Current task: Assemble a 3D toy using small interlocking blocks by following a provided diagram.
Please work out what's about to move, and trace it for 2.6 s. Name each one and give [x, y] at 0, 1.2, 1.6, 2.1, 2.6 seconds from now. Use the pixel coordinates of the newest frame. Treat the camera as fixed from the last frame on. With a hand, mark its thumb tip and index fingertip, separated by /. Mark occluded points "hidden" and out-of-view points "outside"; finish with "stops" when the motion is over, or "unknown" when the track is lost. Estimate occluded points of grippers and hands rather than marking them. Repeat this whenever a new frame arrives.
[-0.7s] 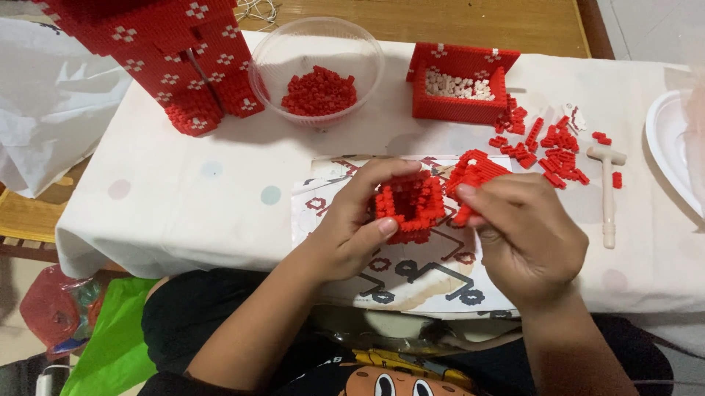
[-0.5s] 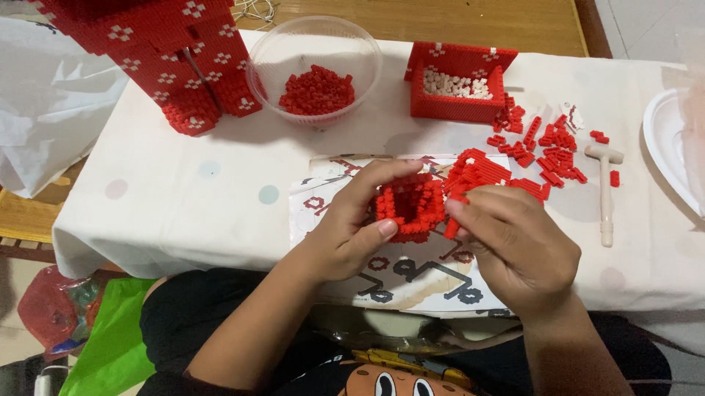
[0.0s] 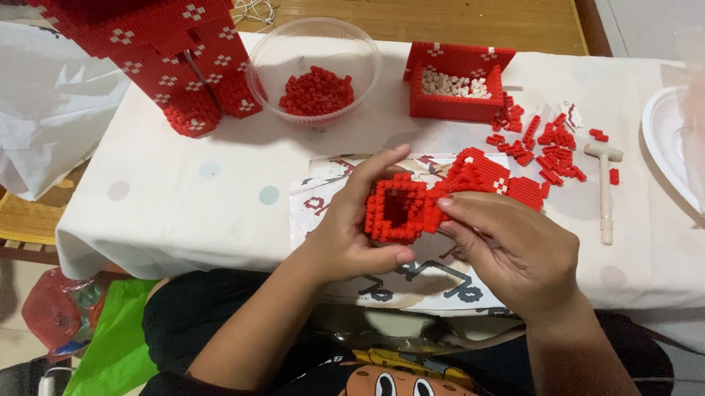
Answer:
hollow red block assembly: [399, 210] [388, 212] [383, 235] [390, 249] [387, 254]
left hand: [412, 252]/[406, 157] [416, 242]/[399, 183] [417, 265]/[392, 209] [421, 271]/[397, 220] [421, 278]/[396, 228]
right hand: [444, 222]/[447, 205] [434, 238]/[423, 219] [411, 244]/[418, 220] [412, 255]/[416, 211] [414, 262]/[415, 234]

